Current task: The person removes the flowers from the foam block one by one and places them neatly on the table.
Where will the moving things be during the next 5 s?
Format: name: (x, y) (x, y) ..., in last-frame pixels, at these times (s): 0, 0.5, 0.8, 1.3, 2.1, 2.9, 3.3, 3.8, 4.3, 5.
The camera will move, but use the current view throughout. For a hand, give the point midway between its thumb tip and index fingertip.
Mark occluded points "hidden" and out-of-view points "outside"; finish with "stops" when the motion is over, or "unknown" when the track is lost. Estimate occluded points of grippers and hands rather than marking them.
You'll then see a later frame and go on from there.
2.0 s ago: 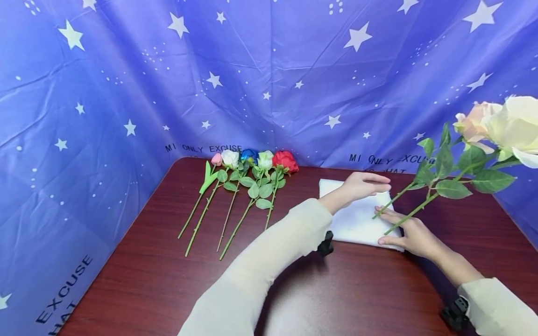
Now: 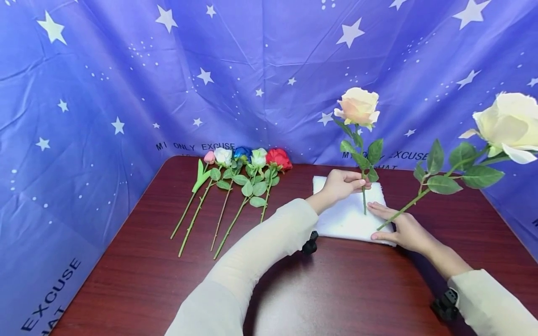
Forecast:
peach rose: (361, 152) (354, 157) (354, 157) (336, 147) (335, 170) (303, 177) (294, 186) (297, 193) stops
left hand: (373, 181) (369, 184) (367, 185) (361, 172) (337, 194) (305, 199) (295, 204) (298, 214) (296, 209) (295, 210)

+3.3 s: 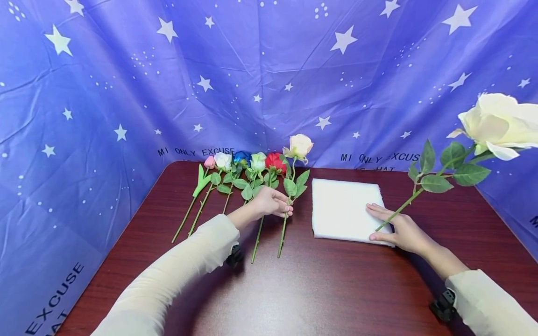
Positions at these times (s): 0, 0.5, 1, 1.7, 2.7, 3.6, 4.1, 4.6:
large cream rose: (451, 165) (451, 165) (451, 165) (451, 165) (451, 165) (450, 167) (420, 147) (384, 147)
left hand: (293, 206) (297, 215) (295, 211) (294, 212) (365, 190) (420, 197) (408, 180) (383, 174)

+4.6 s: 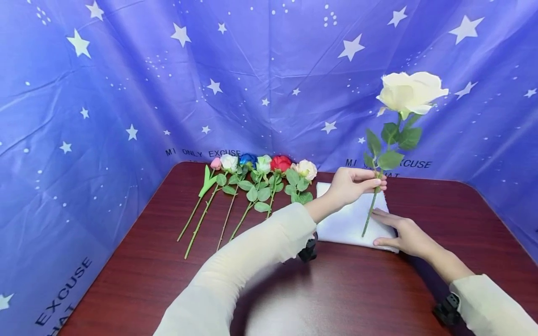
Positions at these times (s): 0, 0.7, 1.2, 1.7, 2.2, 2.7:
large cream rose: (389, 152) (348, 152) (327, 156) (325, 167) (322, 187) (322, 205)
white foam block: (355, 217) (363, 218) (372, 218) (379, 218) stops
left hand: (388, 179) (353, 174) (335, 173) (331, 182) (328, 198) (330, 215)
right hand: (375, 230) (385, 231) (394, 231) (401, 232) stops

